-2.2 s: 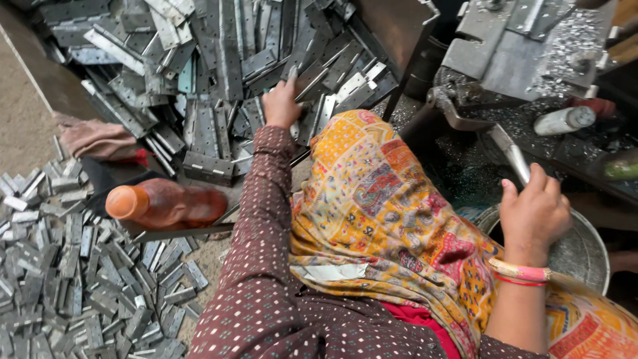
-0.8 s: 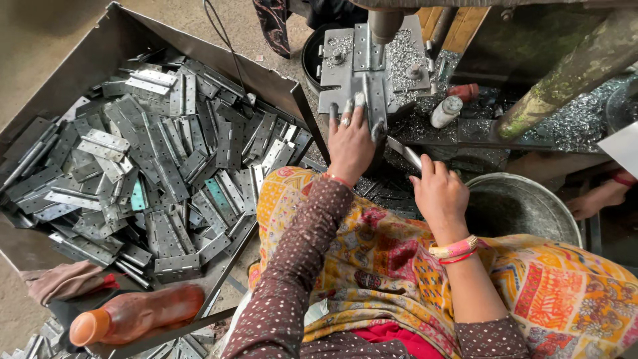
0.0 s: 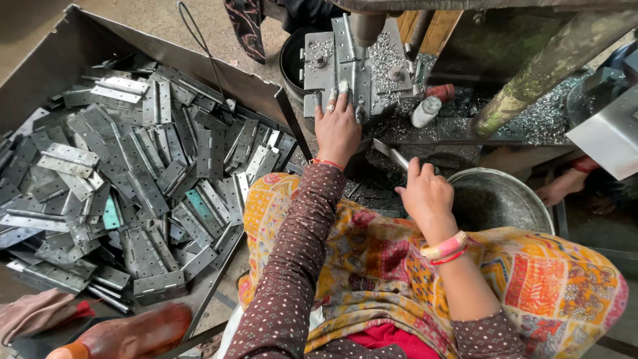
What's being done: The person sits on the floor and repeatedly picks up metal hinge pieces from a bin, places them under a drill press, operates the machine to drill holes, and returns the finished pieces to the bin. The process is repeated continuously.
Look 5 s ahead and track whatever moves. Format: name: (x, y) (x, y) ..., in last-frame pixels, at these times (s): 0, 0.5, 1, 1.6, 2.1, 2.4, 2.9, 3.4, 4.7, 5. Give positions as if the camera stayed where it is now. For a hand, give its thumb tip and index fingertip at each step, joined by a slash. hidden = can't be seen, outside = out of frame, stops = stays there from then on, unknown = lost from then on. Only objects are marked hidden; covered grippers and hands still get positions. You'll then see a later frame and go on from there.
steel hinge: (353, 86) (348, 77) (350, 65) (351, 51) (348, 45) (344, 35) (374, 113) (349, 93) (348, 68) (347, 64)
left hand: (352, 122)/(349, 107) (348, 109)/(347, 101) (349, 103)/(348, 98) (352, 87)/(352, 89) (344, 82)/(345, 86) (342, 74)/(344, 76) (363, 141)/(363, 128) (339, 106)/(337, 84) (347, 97)/(342, 87) (349, 94)/(346, 89)
right hand: (398, 195)/(418, 165) (398, 194)/(414, 160) (400, 197)/(418, 159) (399, 194)/(418, 163) (399, 196)/(417, 161) (393, 213)/(413, 168) (396, 178)/(411, 147) (396, 178)/(410, 148) (393, 208)/(411, 169) (395, 191)/(413, 163)

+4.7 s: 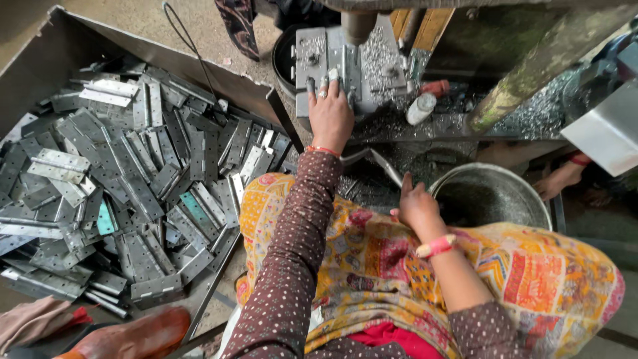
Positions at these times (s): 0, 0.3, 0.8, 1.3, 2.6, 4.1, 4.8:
metal drill press lever: (387, 168) (386, 151) (389, 150) (395, 157) (390, 156) (385, 165) (390, 164)
steel hinge: (345, 70) (344, 66) (344, 51) (337, 46) (337, 46) (337, 46) hidden
steel hinge: hidden hidden hidden hidden (257, 83) (336, 75) (347, 71)
left hand: (344, 98)/(339, 88) (345, 96)/(343, 91) (343, 89)/(342, 92) (320, 100)/(322, 88) (258, 115)/(257, 93) (322, 101)/(317, 92) (346, 106)/(345, 101)
right hand: (391, 209)/(409, 169) (394, 192)/(411, 164) (395, 194)/(412, 159) (402, 193)/(418, 163) (397, 177)/(405, 157) (388, 208)/(409, 171) (392, 206)/(413, 168)

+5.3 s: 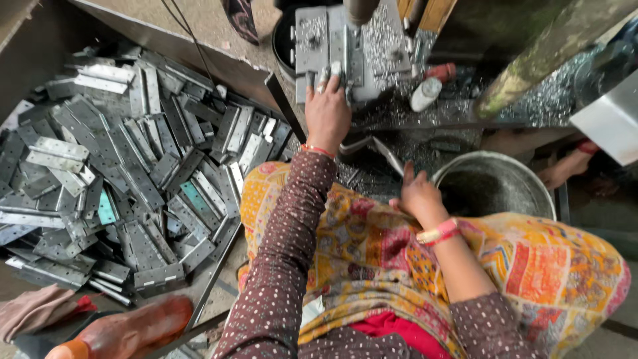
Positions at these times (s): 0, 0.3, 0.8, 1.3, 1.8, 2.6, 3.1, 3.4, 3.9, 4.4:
metal drill press lever: (389, 157) (389, 149) (387, 151) (389, 148) (389, 151) (388, 152) (390, 149) (388, 156) (387, 150) (389, 144)
steel hinge: (346, 58) (346, 45) (339, 36) (345, 63) (333, 72) (342, 75) (350, 80) (351, 75) (350, 79) (345, 63)
left hand: (344, 104)/(343, 98) (348, 85)/(347, 88) (335, 67)/(336, 72) (346, 99)/(348, 96) (341, 88)/(337, 81) (347, 103)/(340, 89) (359, 106)/(348, 102) (354, 107)/(347, 97) (356, 112)/(348, 105) (345, 96)/(342, 94)
right hand: (389, 205)/(412, 160) (392, 193)/(413, 151) (392, 199)/(412, 156) (392, 174)/(410, 142) (393, 172)/(411, 142) (395, 189)/(410, 154) (395, 181)/(411, 157) (394, 200)/(415, 160) (394, 192)/(414, 156) (394, 186)/(414, 160)

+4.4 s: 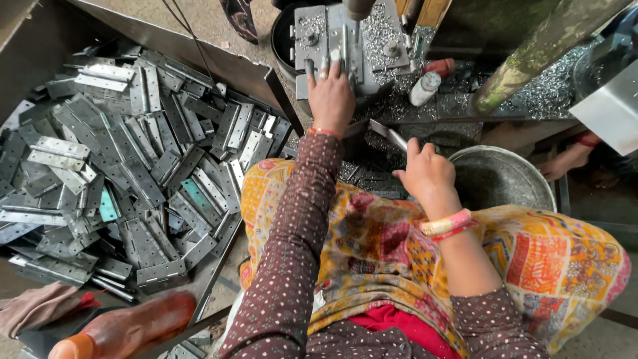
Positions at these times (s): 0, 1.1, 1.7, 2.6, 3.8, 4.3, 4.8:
metal drill press lever: (391, 136) (391, 141) (397, 148) (396, 139) (396, 149) (392, 146) (400, 152)
steel hinge: (346, 54) (344, 30) (344, 40) stops
steel hinge: hidden hidden hidden (230, 179) (336, 79) (345, 76) (345, 73)
left hand: (346, 88)/(343, 86) (342, 69)/(342, 73) (249, 113)/(241, 107) (235, 187)/(232, 188) (340, 106)/(326, 81) (346, 105)/(340, 86) (270, 122)/(269, 109)
right hand: (397, 178)/(417, 151) (400, 183)/(418, 150) (405, 171)/(417, 148) (409, 164)/(419, 149) (405, 171)/(417, 155) (404, 178)/(415, 157) (404, 182)/(422, 158)

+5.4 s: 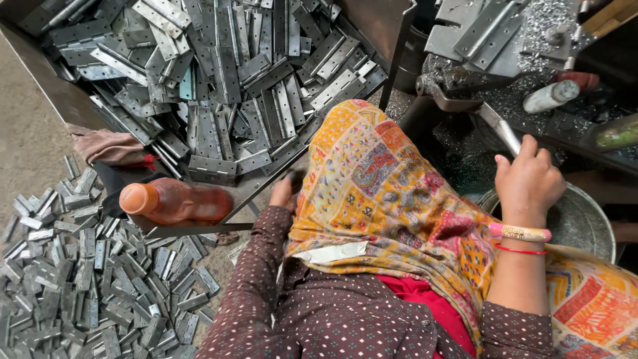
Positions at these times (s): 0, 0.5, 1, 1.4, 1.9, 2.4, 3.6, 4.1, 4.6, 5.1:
metal drill press lever: (502, 131) (504, 135) (502, 136) (478, 149) (481, 152) (475, 155) (503, 136) (503, 138) (488, 138) (486, 136)
steel hinge: (489, 32) (489, 32) (492, 41) (496, 23) (501, 13) (503, 12) (492, 76) (467, 39) (483, 40) (485, 30)
left hand: (294, 170)/(304, 169) (371, 127)/(375, 101) (485, 65)/(481, 51) (484, 56)/(482, 44) (490, 49)/(486, 49) (486, 57)/(484, 54) (488, 95)/(493, 84) (459, 47)/(469, 17) (483, 68)/(482, 51) (478, 58)/(477, 52)
right hand: (499, 158)/(527, 148) (498, 164)/(526, 150) (494, 164)/(516, 158) (459, 193)/(501, 166) (460, 193)/(508, 165) (454, 195)/(500, 163) (493, 160)/(523, 142) (499, 162)/(527, 143) (479, 178)/(509, 153) (470, 178)/(504, 159)

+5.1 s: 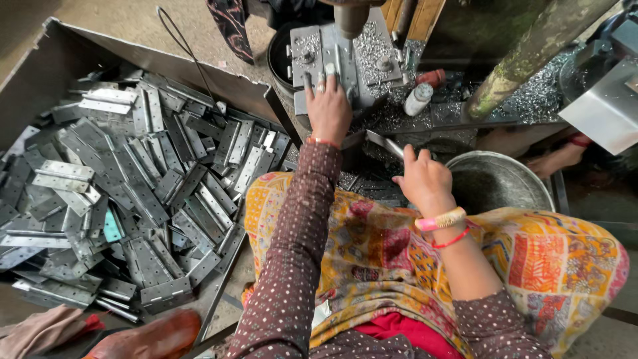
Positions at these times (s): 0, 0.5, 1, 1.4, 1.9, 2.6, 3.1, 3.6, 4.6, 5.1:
metal drill press lever: (388, 146) (386, 146) (388, 145) (391, 157) (385, 141) (393, 146) (391, 148) (387, 152) (387, 163) (389, 160)
steel hinge: (340, 70) (337, 59) (337, 48) (333, 47) (342, 47) (342, 47) (342, 47) (330, 28) (333, 21) (333, 20)
steel hinge: hidden hidden hidden hidden (182, 223) (239, 123) (351, 105) (339, 74) (339, 64) (339, 61)
left hand: (341, 96)/(338, 91) (341, 90)/(339, 85) (337, 89)/(337, 84) (340, 89)/(341, 88) (193, 222)/(181, 216) (233, 139)/(221, 120) (354, 132)/(343, 112) (341, 101)/(336, 89) (342, 93)/(338, 87) (340, 89)/(336, 83)
right hand: (396, 185)/(412, 157) (393, 184)/(410, 157) (396, 185)/(412, 151) (397, 198)/(416, 161) (401, 167)/(411, 149) (401, 169)/(411, 147) (399, 172)/(408, 150) (396, 192)/(413, 156) (393, 204)/(411, 161) (393, 201)/(411, 160)

